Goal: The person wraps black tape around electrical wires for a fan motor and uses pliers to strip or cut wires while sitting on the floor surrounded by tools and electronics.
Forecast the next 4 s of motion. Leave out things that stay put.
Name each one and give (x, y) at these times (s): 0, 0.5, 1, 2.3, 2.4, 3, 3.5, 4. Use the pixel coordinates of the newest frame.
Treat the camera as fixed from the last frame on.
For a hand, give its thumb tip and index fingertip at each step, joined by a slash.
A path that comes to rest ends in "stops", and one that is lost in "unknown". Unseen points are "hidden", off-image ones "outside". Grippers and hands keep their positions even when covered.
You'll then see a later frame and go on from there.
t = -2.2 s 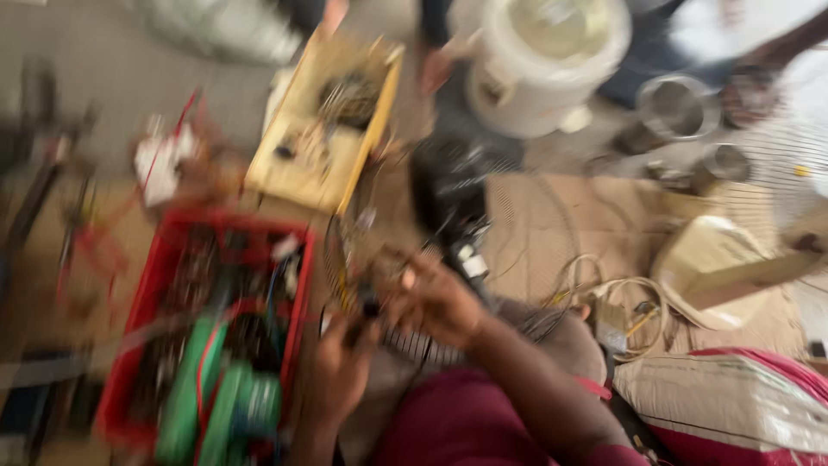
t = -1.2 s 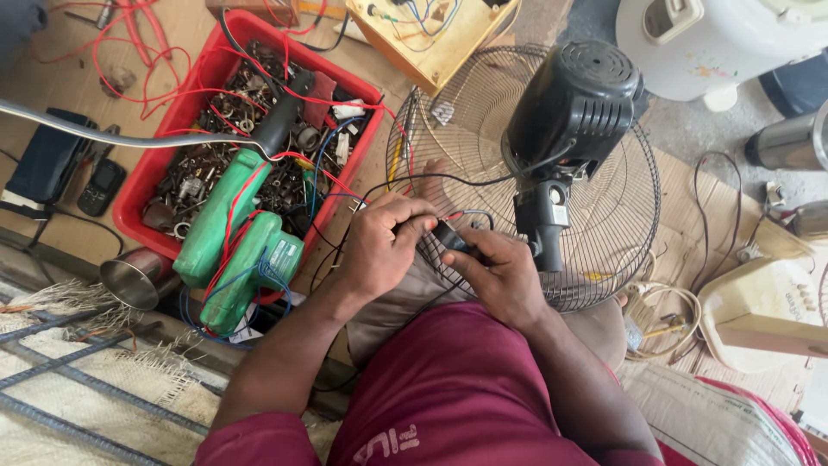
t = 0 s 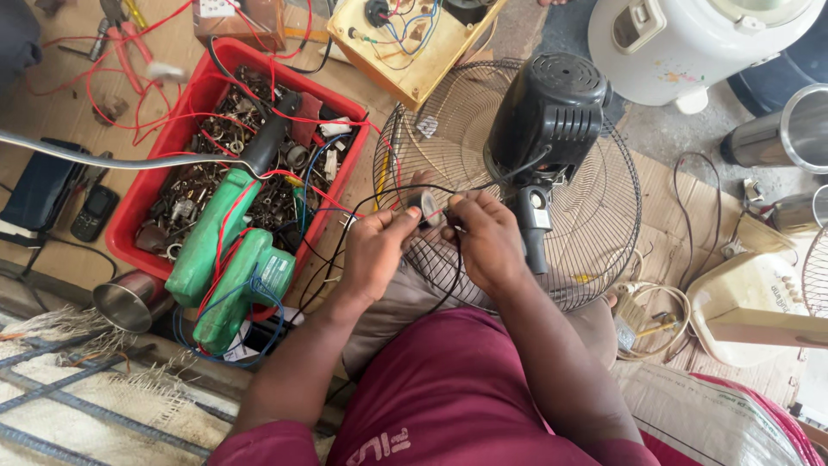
roll of black electrical tape: (431, 211) (432, 229) (433, 236) (441, 251) (439, 250) (441, 218) (414, 227) (425, 233)
left hand: (413, 212)/(415, 232) (408, 209)/(406, 229) (414, 222)/(414, 214) (426, 239)/(423, 230) (425, 239)/(425, 230) (423, 245)/(422, 238) (400, 207)/(402, 237) (409, 221)/(408, 216)
right hand: (454, 198)/(451, 203) (421, 254)/(431, 226) (431, 254)/(437, 231) (429, 268)/(437, 248) (430, 267)/(436, 245) (477, 210)/(469, 184) (413, 258)/(433, 233) (416, 255)/(423, 232)

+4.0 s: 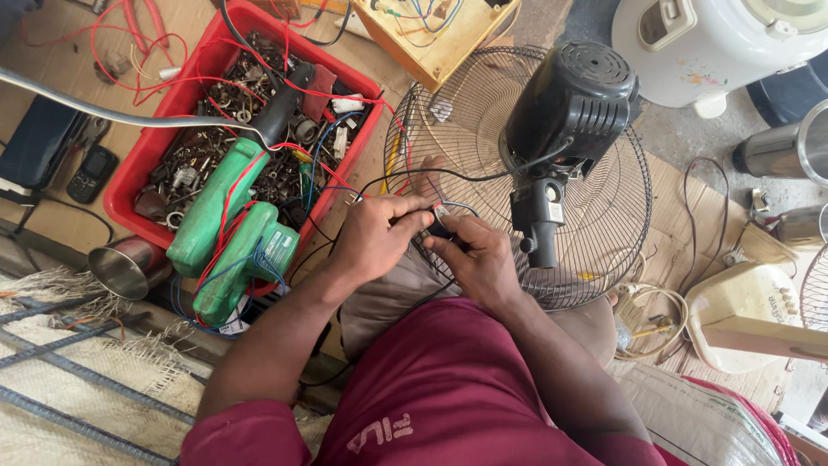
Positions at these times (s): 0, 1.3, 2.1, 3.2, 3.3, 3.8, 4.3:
roll of black electrical tape: (440, 223) (418, 186) (422, 219) (428, 230) (426, 226) (424, 231) (425, 211)
black fan power cord: (380, 180) (386, 180) (393, 169) (397, 171) (398, 169) (397, 171) (387, 168)
left hand: (425, 210)/(424, 204) (413, 182)/(415, 212) (414, 199)/(396, 225) (415, 215)/(414, 210) (416, 210)/(414, 208) (409, 210)/(415, 203) (411, 192)/(409, 219)
right hand: (429, 245)/(438, 222) (441, 239)/(445, 231) (427, 224)/(430, 211) (440, 233)/(453, 220) (426, 244)/(446, 224) (435, 234)/(452, 213) (439, 246)/(443, 230)

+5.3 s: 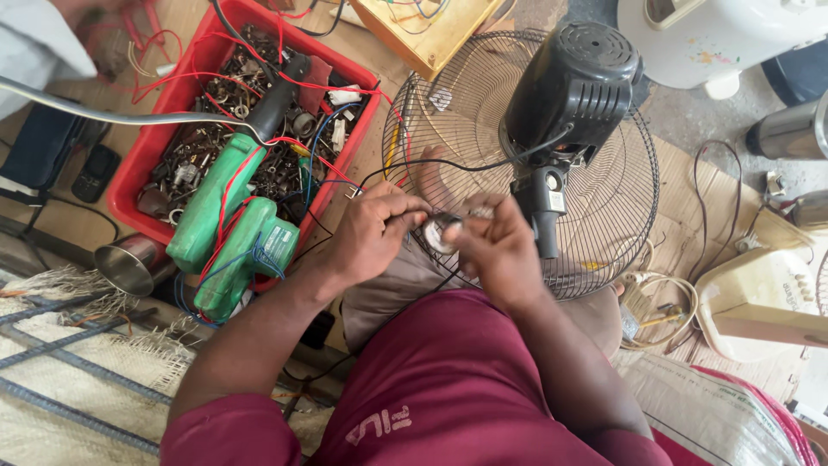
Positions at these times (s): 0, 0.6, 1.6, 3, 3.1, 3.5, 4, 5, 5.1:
roll of black electrical tape: (439, 234) (422, 219) (432, 267) (452, 257) (450, 256) (441, 248) (440, 261) (424, 246) (422, 244)
black fan power cord: (382, 171) (381, 172) (368, 186) (373, 190) (373, 192) (378, 171) (385, 179) (438, 183) (461, 183)
left hand: (420, 214)/(425, 206) (418, 196)/(410, 222) (432, 239)/(428, 239) (441, 243)/(448, 233) (440, 245)/(452, 236) (432, 234)/(446, 222) (432, 228)/(431, 223) (410, 213)/(413, 202) (413, 202)/(418, 188)
right hand: (454, 228)/(470, 202) (429, 244)/(444, 207) (451, 256)/(444, 245) (476, 249)/(464, 236) (480, 245)/(466, 235) (474, 239)/(464, 236) (465, 262)/(462, 248) (432, 262)/(422, 251) (449, 255)/(440, 237)

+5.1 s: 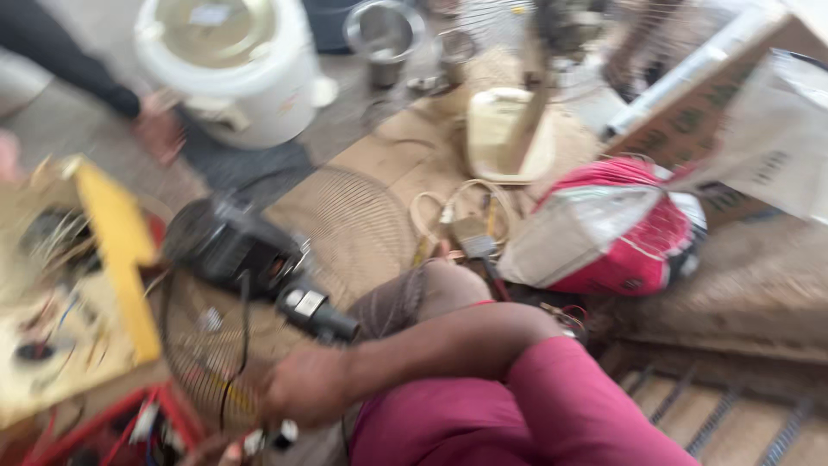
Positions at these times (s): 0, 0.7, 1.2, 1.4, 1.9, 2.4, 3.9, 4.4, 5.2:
roll of black electrical tape: (283, 434) outside outside outside (241, 453) outside (232, 445) (245, 416) hidden
black fan power cord: (233, 382) (133, 465) outside outside outside outside (164, 444) (189, 417) (194, 421)
left hand: (233, 433)/(222, 422) (229, 458)/(232, 440) (217, 455)/(213, 442) (233, 461)/(230, 442) (256, 451)/(259, 448) outside/(226, 440) (241, 418)/(250, 412) (245, 389)/(253, 385) (246, 362)/(251, 364)
right hand: (289, 427)/(269, 430) (248, 417)/(235, 422) (245, 429)/(240, 427) (256, 410)/(263, 414) (265, 445)/(243, 453) (267, 409)/(273, 411) (254, 449)/(249, 413) (236, 406)/(248, 392) (371, 339)/(355, 337)

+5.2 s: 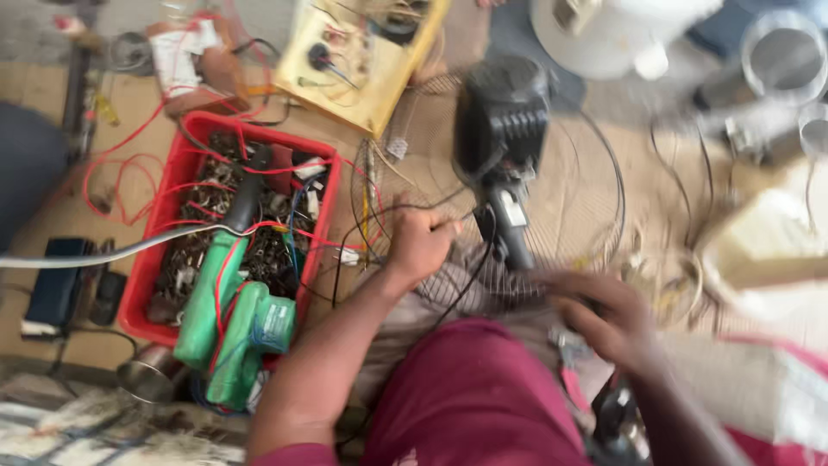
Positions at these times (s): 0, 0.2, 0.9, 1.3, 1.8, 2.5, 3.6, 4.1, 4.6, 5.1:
roll of black electrical tape: hidden hidden (592, 344) (592, 344) (592, 344) (592, 344) (592, 344) (592, 344) (592, 344) (641, 264)
black fan power cord: (391, 208) (385, 199) (390, 208) (377, 206) (379, 203) (383, 204) (382, 213) (384, 211) (432, 203) (443, 184)
left hand: (458, 213)/(454, 217) (462, 214)/(453, 234) (480, 260)/(476, 255) (473, 262)/(462, 267) (464, 316)/(466, 260) (468, 273)/(470, 265) (403, 250)/(408, 235) (494, 267)/(500, 229) (497, 264)/(505, 251) (487, 255)/(493, 246)
right hand: (563, 309)/(551, 292) (607, 319)/(613, 299) (501, 269)/(491, 254) (491, 270)/(488, 258) (488, 276)/(484, 261) (491, 282)/(486, 245) (525, 227)/(512, 209) (506, 256)/(505, 237) (622, 357)/(633, 346) (632, 266)/(660, 259)

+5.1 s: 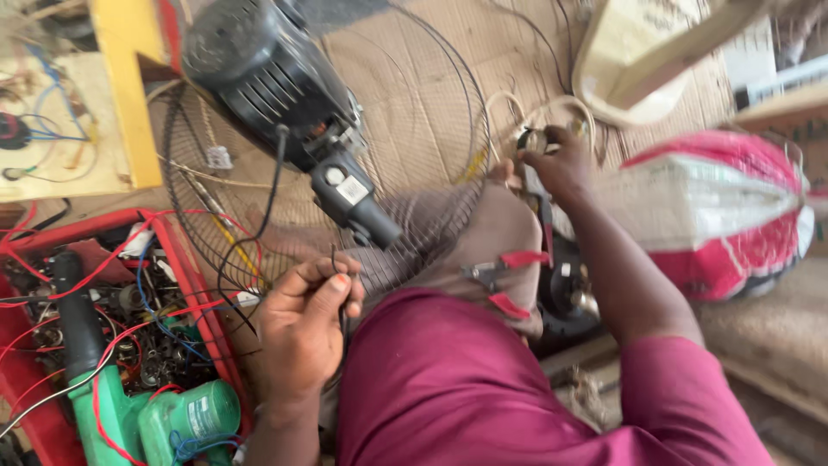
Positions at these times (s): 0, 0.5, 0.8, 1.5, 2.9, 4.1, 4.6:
roll of black electrical tape: (532, 142) (493, 128) stops
black fan power cord: (233, 249) (214, 245) (206, 266) (198, 287) (205, 287) (214, 284) (171, 304)
red-handled wire stripper pliers: (502, 277) (502, 277) (506, 280) (532, 236) (433, 251) (440, 243) (530, 234)
left hand: (336, 283)/(337, 270) (325, 258)/(328, 244) (340, 266)/(342, 254) (337, 272)/(342, 263) (394, 283)/(398, 276) (403, 278)/(408, 274) (325, 301)/(273, 247)
right hand: (521, 154)/(545, 128) (540, 215)/(535, 219) (516, 280)/(519, 260) (520, 268)/(521, 257) (442, 285)/(411, 231) (448, 256)/(434, 223) (536, 269)/(512, 256)

